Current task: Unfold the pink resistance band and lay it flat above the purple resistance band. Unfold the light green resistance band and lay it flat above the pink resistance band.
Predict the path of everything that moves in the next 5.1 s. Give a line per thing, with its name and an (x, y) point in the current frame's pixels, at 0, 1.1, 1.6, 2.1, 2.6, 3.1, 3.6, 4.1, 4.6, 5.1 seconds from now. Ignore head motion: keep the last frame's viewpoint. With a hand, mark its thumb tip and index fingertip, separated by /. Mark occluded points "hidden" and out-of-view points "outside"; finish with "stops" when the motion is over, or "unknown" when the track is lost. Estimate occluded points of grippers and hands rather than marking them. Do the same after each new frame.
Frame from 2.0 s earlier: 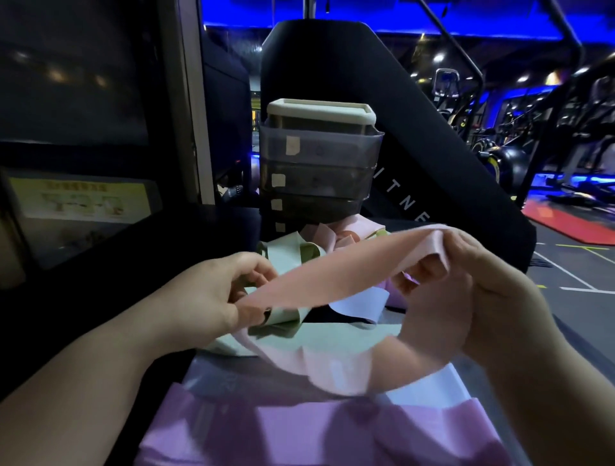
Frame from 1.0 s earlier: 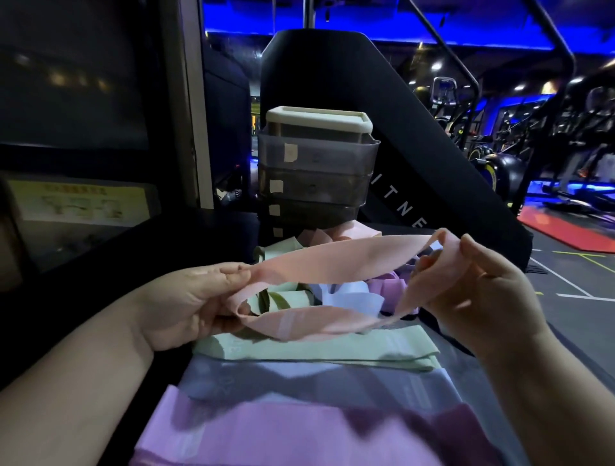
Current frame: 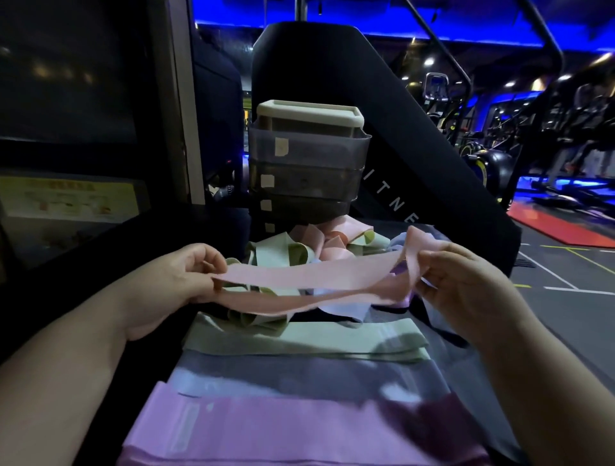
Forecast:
pink resistance band: (322, 282) (312, 294) (316, 283) (310, 315) (331, 417) outside outside outside outside outside
left hand: (229, 296)/(230, 275) (212, 363)/(226, 304) (212, 291)/(220, 282) (182, 306)/(184, 310) (158, 404)/(156, 404) outside outside outside outside (192, 386)/(168, 393)
right hand: (414, 259)/(417, 255) (418, 257)/(425, 257) (417, 264)/(414, 254) (458, 312)/(442, 301) (545, 444)/(506, 408) (502, 453)/outside outside outside outside (471, 435)/(505, 440)

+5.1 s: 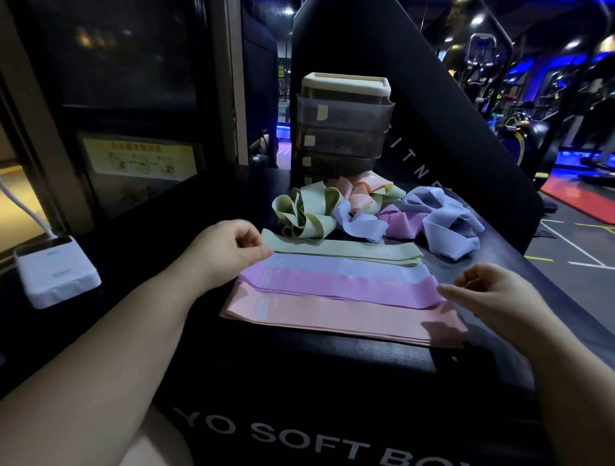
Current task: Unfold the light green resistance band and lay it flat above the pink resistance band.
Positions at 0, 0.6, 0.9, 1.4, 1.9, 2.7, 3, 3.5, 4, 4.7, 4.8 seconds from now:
light green resistance band: (303, 218) (303, 218) (304, 209) (312, 203) (332, 196) (347, 208) (349, 208) (355, 219) (351, 220) (353, 221) (348, 225)
light green resistance band: (316, 199) (316, 199) (316, 199) (319, 194) (326, 195) (331, 218) (335, 210) (339, 194) (333, 199) (330, 187) (322, 181)
light green resistance band: hidden hidden hidden hidden (304, 179) (299, 180) (302, 180) (292, 168) stops
left hand: (272, 250)/(260, 253) (309, 212)/(303, 210) (303, 213)/(296, 207) (312, 218)/(312, 210) (312, 200)/(309, 203) (328, 226)/(334, 208) (323, 223)/(328, 221) (312, 202)/(313, 203) (316, 210)/(312, 209) (302, 193)/(299, 197) (294, 187)/(290, 193)
right hand: (434, 288)/(455, 292) (334, 225)/(346, 231) (302, 209)/(323, 216) (328, 217)/(332, 223) (366, 202)/(363, 203) (366, 203)/(362, 200) (373, 197)/(372, 197) (387, 201)/(390, 192) (360, 218)/(364, 199) (358, 227)/(367, 199) (358, 233)/(366, 206)

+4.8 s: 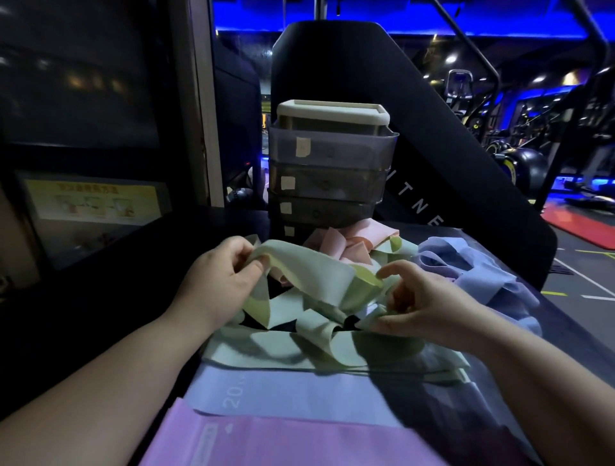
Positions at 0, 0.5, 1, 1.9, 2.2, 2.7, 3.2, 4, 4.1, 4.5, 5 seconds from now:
light green resistance band: (351, 331) (377, 314) (368, 284) (356, 273) (337, 287) (337, 298) (323, 312) (330, 352) stops
light green resistance band: (303, 274) (287, 301) stops
left hand: (265, 255)/(260, 264) (276, 282)/(286, 269) (307, 331)/(320, 322) (291, 285)/(274, 270) (264, 317)/(269, 295) (232, 308)/(244, 287) (210, 272)/(214, 263) (233, 361)/(257, 312) (230, 364)/(251, 316) (230, 362)/(239, 328) (222, 378)/(242, 330)
right hand: (366, 327)/(374, 280) (412, 241)/(410, 234) (423, 220)/(424, 219) (476, 200)/(478, 199) (471, 228)/(477, 228) (443, 284)/(446, 284) (431, 306)/(439, 312) (444, 321)/(455, 327) (440, 323)/(451, 327) (444, 340)/(460, 340) (442, 347)/(424, 318)

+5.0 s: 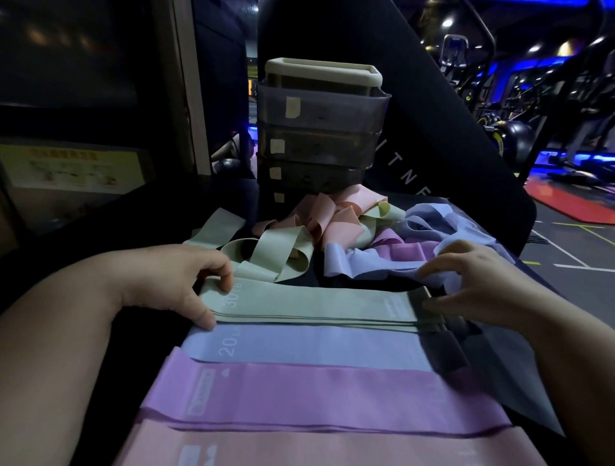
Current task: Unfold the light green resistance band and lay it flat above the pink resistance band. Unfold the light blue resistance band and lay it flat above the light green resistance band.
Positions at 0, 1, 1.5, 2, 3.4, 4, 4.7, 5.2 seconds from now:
light blue resistance band: (370, 264) (370, 264) (383, 266) (366, 213) (354, 221) (353, 259) (338, 268) (350, 243)
left hand: (217, 332)/(235, 288) (288, 296)/(282, 285) (299, 299)/(304, 295) (326, 294)/(333, 251) (348, 248)/(346, 197) (365, 305)/(351, 246) (299, 257)/(320, 239) (268, 224)/(282, 219)
right hand: (423, 303)/(408, 276) (414, 275)/(438, 273) (420, 248)/(421, 236) (405, 224)/(395, 209) (383, 239)/(380, 243) (361, 275)/(365, 272) (411, 254)/(405, 253) (452, 226)/(442, 194)

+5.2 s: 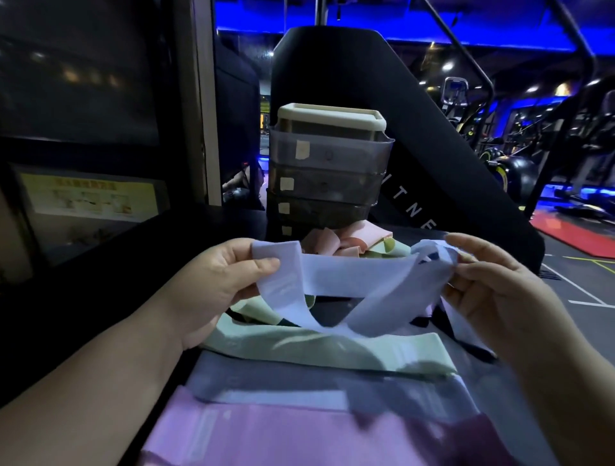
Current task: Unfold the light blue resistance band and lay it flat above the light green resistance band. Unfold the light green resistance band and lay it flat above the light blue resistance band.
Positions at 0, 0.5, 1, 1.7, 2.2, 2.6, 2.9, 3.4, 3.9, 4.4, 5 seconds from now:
light blue resistance band: (356, 288) (355, 297) (354, 293) (336, 333) (327, 372) (327, 387) (327, 385) (324, 385) (329, 386) stops
light green resistance band: (264, 307) (264, 307) (264, 307) (264, 307) (264, 307) (264, 307) (264, 307) (264, 307) (264, 307) (264, 307) (277, 290)
left hand: (277, 264)/(290, 257) (265, 271)/(259, 228) (267, 265)/(265, 257) (236, 326)/(239, 299) (213, 372)/(199, 347) (208, 396)/(196, 350) (215, 386)/(198, 341) (217, 396)/(196, 344) (228, 342)/(205, 325) (224, 346)/(200, 326) (266, 291)/(255, 287)
right hand: (456, 270)/(444, 239) (448, 272)/(436, 256) (477, 275)/(443, 262) (489, 343)/(447, 290) (476, 395)/(457, 360) (474, 400)/(457, 367) (469, 400)/(455, 366) (453, 408)/(450, 370) (420, 356)/(434, 344) (421, 354)/(434, 342) (369, 338)/(370, 320)

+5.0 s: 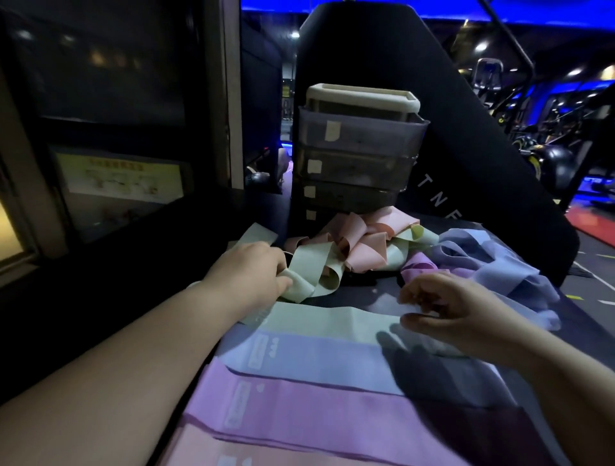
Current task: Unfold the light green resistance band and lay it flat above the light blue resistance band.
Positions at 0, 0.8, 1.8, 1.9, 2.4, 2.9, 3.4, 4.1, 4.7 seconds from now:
light green resistance band: (307, 271) (381, 290) (390, 270) (389, 270) (382, 251) (384, 256) (388, 263) (388, 261) (390, 266)
left hand: (293, 272)/(282, 268) (369, 289)/(372, 283) (302, 307)/(309, 294) (295, 300)/(307, 291) (287, 237)/(292, 238) (295, 238)/(305, 239) (299, 271)/(301, 221) (316, 265)/(298, 251) (293, 256)/(279, 263)
right hand: (398, 323)/(399, 305) (391, 328)/(384, 283) (472, 250)/(454, 244) (480, 250)/(456, 243) (495, 240)/(469, 252) (485, 243)/(490, 255) (497, 245)/(504, 264) (523, 247)/(511, 255) (531, 257)/(507, 252)

